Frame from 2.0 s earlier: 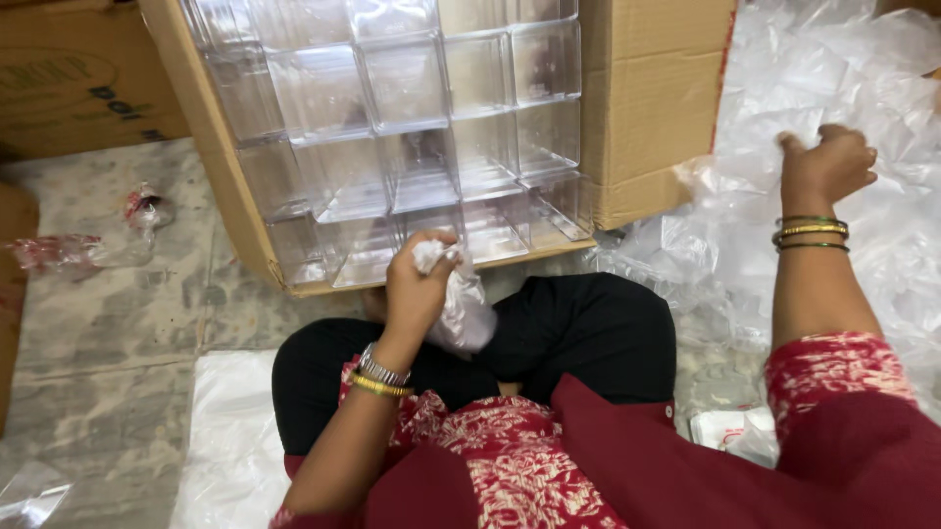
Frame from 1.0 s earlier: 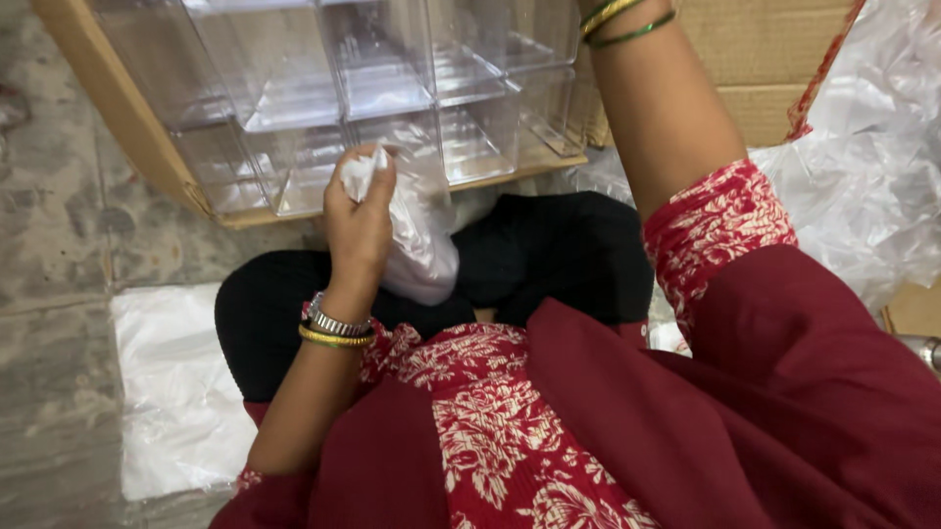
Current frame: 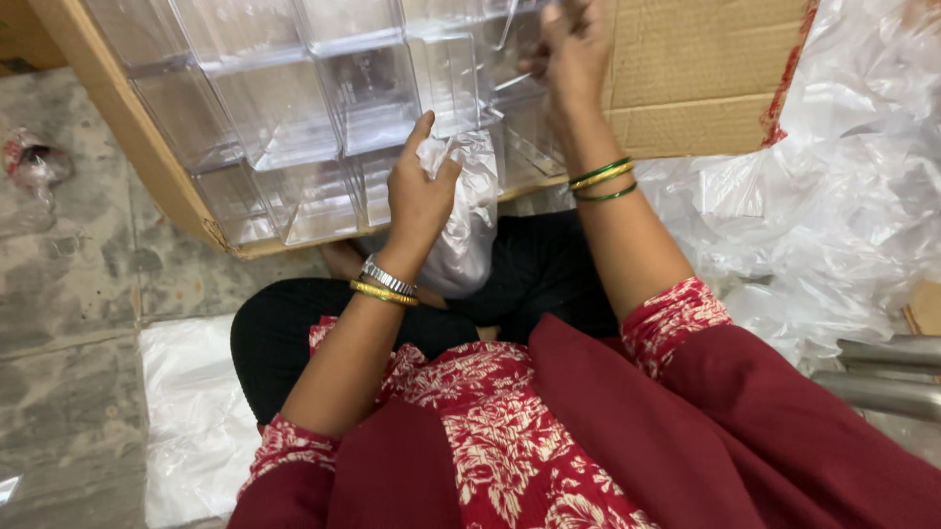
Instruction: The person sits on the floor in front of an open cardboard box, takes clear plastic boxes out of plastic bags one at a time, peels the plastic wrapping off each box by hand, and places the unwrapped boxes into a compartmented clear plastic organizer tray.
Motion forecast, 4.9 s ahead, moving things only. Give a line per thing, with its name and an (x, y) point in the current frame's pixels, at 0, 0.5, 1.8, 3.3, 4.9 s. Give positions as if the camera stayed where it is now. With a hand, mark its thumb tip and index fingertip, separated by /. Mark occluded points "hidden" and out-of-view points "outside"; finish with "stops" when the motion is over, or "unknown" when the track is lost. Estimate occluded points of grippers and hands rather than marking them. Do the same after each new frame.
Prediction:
bunch of thin plastic bags: (462, 213) (482, 215) (435, 274) (416, 291) (427, 229)
clear plastic box: (448, 85) (515, 133) (435, 240) (528, 146) (480, 117)
clear plastic lid: (537, 37) (641, 89) (474, 203) hidden hidden
thin clear plastic bag: hidden hidden hidden (399, 322) (478, 266)
left hand: (456, 157)/(429, 109) (486, 176)/(483, 158) (413, 212)/(423, 169) (413, 203)/(408, 189) (478, 193)/(462, 187)
right hand: (548, 5)/(553, 5) (629, 84)/(624, 76) (478, 231)/(471, 129) (479, 151)/(513, 121) unknown

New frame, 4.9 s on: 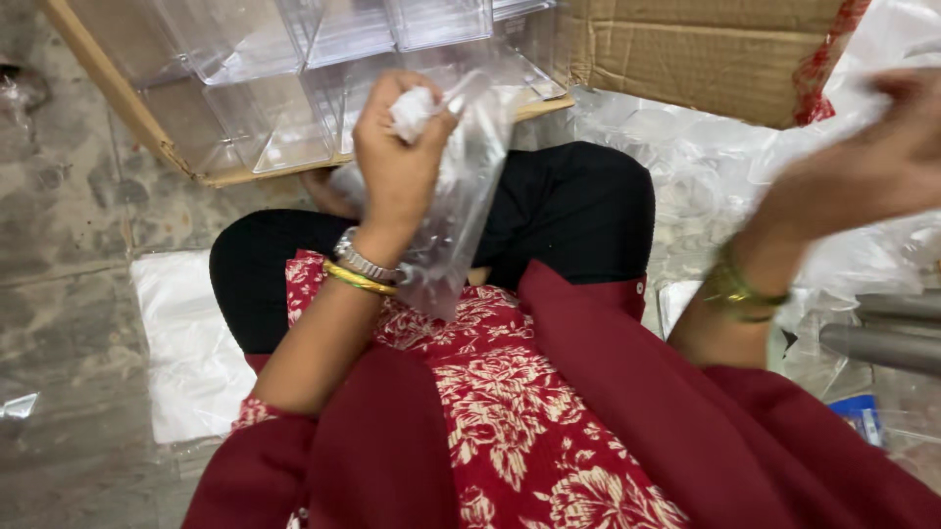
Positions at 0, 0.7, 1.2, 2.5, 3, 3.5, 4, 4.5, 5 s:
bunch of thin plastic bags: (394, 154) (447, 178) (425, 139) (445, 220) (474, 180) (466, 181) (434, 209) (512, 196) (519, 202)
clear plastic box: (441, 18) (441, 18) (441, 18) (568, 260) (880, 100) hidden hidden hidden hidden
thin clear plastic bag: (453, 198) (459, 217) (527, 129) (558, 243) (876, 98) hidden hidden hidden hidden
thin clear plastic bag: hidden hidden hidden hidden hidden hidden (458, 166) (554, 158) (590, 187)
left hand: (452, 112)/(432, 104) (396, 111)/(408, 107) (415, 67)/(403, 57) (506, 140)/(494, 157) (465, 121)/(466, 82) (478, 141)/(452, 99) (419, 168)/(402, 162) (529, 157)/(524, 141) (543, 125)/(541, 123)

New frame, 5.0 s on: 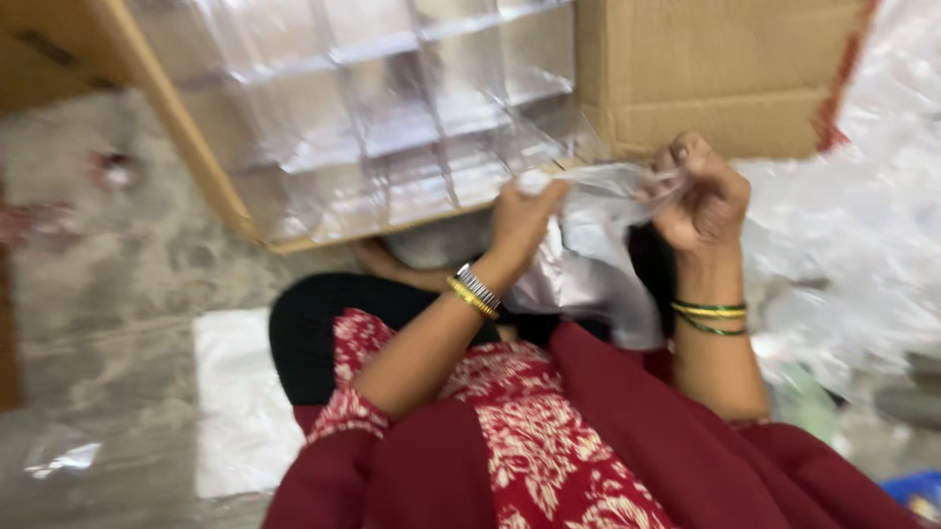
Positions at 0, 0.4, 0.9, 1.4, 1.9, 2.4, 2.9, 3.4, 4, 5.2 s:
bunch of thin plastic bags: (541, 257) (433, 246) (461, 207) (481, 281) (463, 298) (485, 290) (473, 276) (476, 292) (487, 291) (485, 311)
clear plastic box: (559, 140) (557, 143) (513, 138) (526, 211) (611, 348) (809, 213) (765, 226) (708, 244) stops
clear plastic box: hidden hidden hidden hidden hidden (553, 149) (553, 149) (556, 153) (560, 159) (473, 256)
thin clear plastic bag: (610, 242) (486, 202) (520, 197) (532, 228) (606, 346) (808, 212) (766, 225) (708, 244) stops
left hand: (563, 185)/(560, 184) (419, 168)/(413, 171) (435, 152)/(428, 154) (452, 202)/(451, 193) (562, 263)/(552, 269) (487, 233)/(490, 209) (481, 219)/(470, 206) (475, 230)/(470, 225) (486, 227)/(481, 224) (450, 243)/(470, 199)
right hand: (692, 162)/(682, 162) (504, 150)/(482, 112) (519, 128)/(509, 109) (552, 164)/(548, 131) (594, 312)/(564, 290) (788, 195)/(827, 181) (728, 219)/(730, 210) unknown

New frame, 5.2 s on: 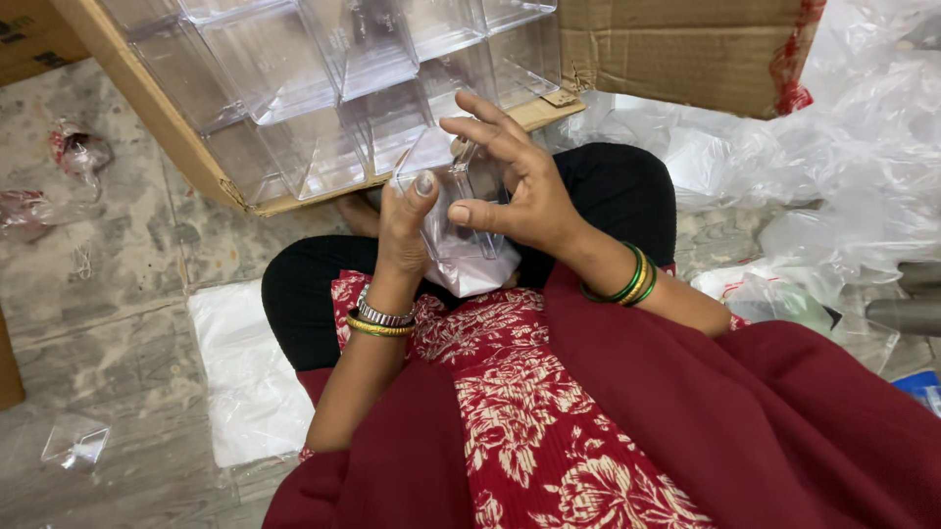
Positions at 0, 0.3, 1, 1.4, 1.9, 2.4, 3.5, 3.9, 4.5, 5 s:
bunch of thin plastic bags: (468, 253) (465, 251) (477, 253) (480, 250) (478, 251) (486, 251) (483, 248) (485, 247) (489, 246) (388, 206)
clear plastic box: (448, 191) (449, 184) (462, 186) (465, 174) (458, 179) (473, 182) (473, 173) (476, 170) (483, 172) (482, 150)
clear plastic lid: (478, 191) (482, 181) (497, 182) (505, 169) (531, 166) (506, 171) (510, 166) (508, 162) (518, 167) (518, 139)
left hand: (425, 181)/(444, 139) (434, 180)/(441, 132) (451, 179)/(454, 126) (459, 200)/(455, 123) (453, 173)/(450, 123) (458, 158)/(460, 123) (459, 153)/(466, 113) (460, 154)/(457, 113) (480, 188)/(463, 117) (516, 206)/(433, 86)
right hand: (457, 220)/(449, 128) (466, 219)/(473, 105) (481, 216)/(478, 118) (490, 226)/(482, 118) (511, 184)/(513, 86) (499, 188)/(499, 104) (504, 185)/(503, 102) (509, 197)/(503, 105) (514, 216)/(526, 87) (531, 201)/(510, 80)

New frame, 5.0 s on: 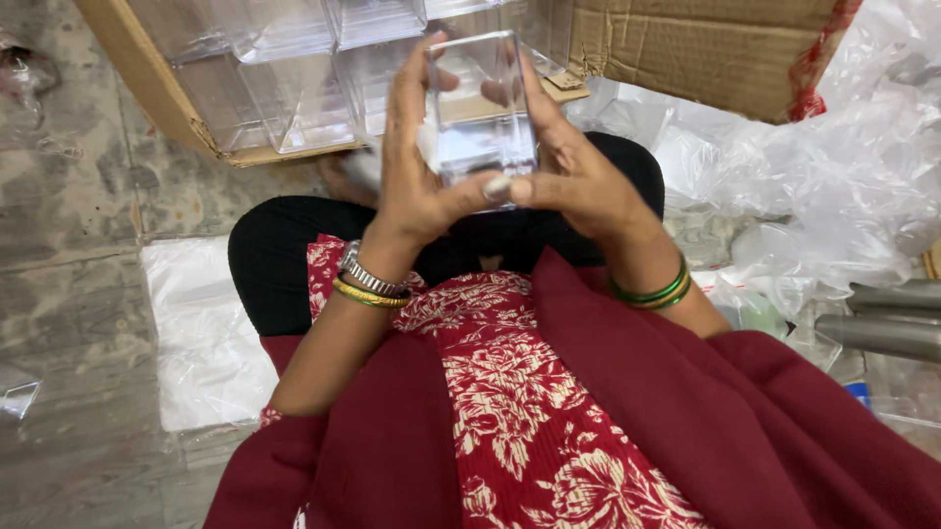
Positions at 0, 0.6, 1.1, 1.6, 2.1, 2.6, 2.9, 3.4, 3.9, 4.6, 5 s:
bunch of thin plastic bags: (375, 169) (446, 199) (395, 161) (416, 174) (422, 205) (405, 220) (397, 231) (547, 209) (435, 166) (477, 191) (392, 202)
clear plastic box: (482, 121) (468, 147) (481, 46) (475, 61) (475, 61) (475, 61) (475, 61) (475, 61) (488, 43) (534, 127) (548, 238)
clear plastic lid: (520, 115) (499, 147) hidden hidden hidden hidden hidden hidden hidden hidden hidden
thin clear plastic bag: hidden hidden hidden hidden (450, 160) (435, 210) (404, 200) (650, 178) (500, 122) (533, 152) (544, 228)
left hand: (511, 185)/(436, 44) (438, 142)/(444, 87) (400, 134)/(350, 80) (430, 149)/(402, 100) (422, 161)/(398, 146) (377, 149)/(374, 144) (344, 141)/(353, 136) (609, 132)/(599, 132) (423, 74)/(413, 70) (482, 102)/(482, 106) (497, 151)/(501, 137)
right hand: (529, 181)/(518, 50) (489, 205)/(496, 69) (458, 96)/outside (444, 170)/(453, 132) (480, 148)/(473, 138) (463, 151)/(459, 164) (451, 96)/(438, 111) (735, 45)/(718, 75) (512, 58)/(520, 12) (551, 101)/(531, 70) (537, 204)/(513, 185)

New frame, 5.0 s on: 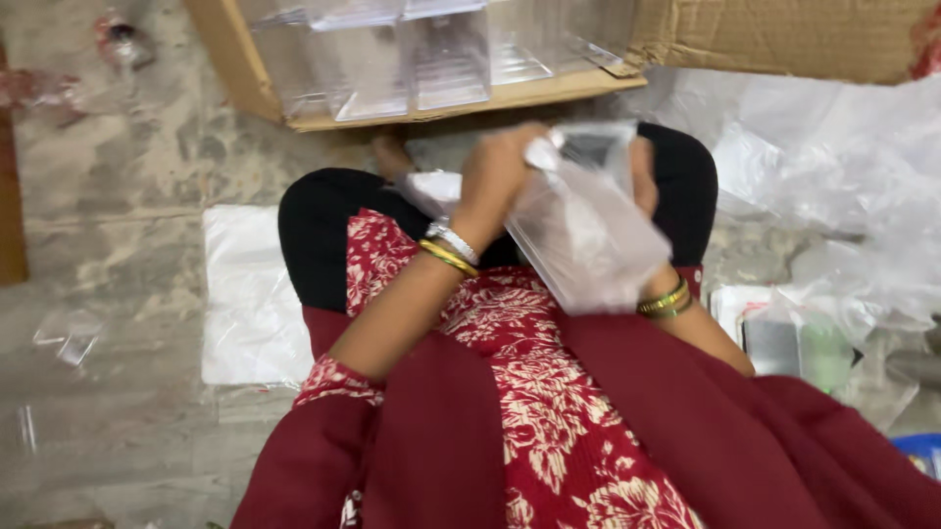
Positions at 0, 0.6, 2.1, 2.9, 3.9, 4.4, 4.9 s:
bunch of thin plastic bags: (438, 191) (451, 166) (463, 205) (417, 157) (434, 229) (447, 237) (474, 199)
clear plastic box: (591, 235) (814, 165) hidden hidden hidden hidden hidden
clear plastic box: (522, 44) (522, 44) (522, 44) hidden (503, 148) (541, 293) hidden
thin clear plastic bag: (588, 228) (815, 166) hidden hidden hidden hidden hidden
thin clear plastic bag: hidden hidden (480, 167) (467, 150) (487, 172) (535, 283) hidden
left hand: (546, 148)/(552, 135) (437, 119)/(432, 86) (441, 144)/(419, 120) (417, 90)/(408, 80) (427, 140)/(421, 130) (514, 177)/(510, 183) (471, 156)/(471, 112)
right hand: (583, 202)/(560, 182) (835, 155)/(890, 177) (514, 126)/(534, 117) (513, 63)/(534, 47) (523, 118)/(494, 101) (531, 231)/(514, 211) unknown

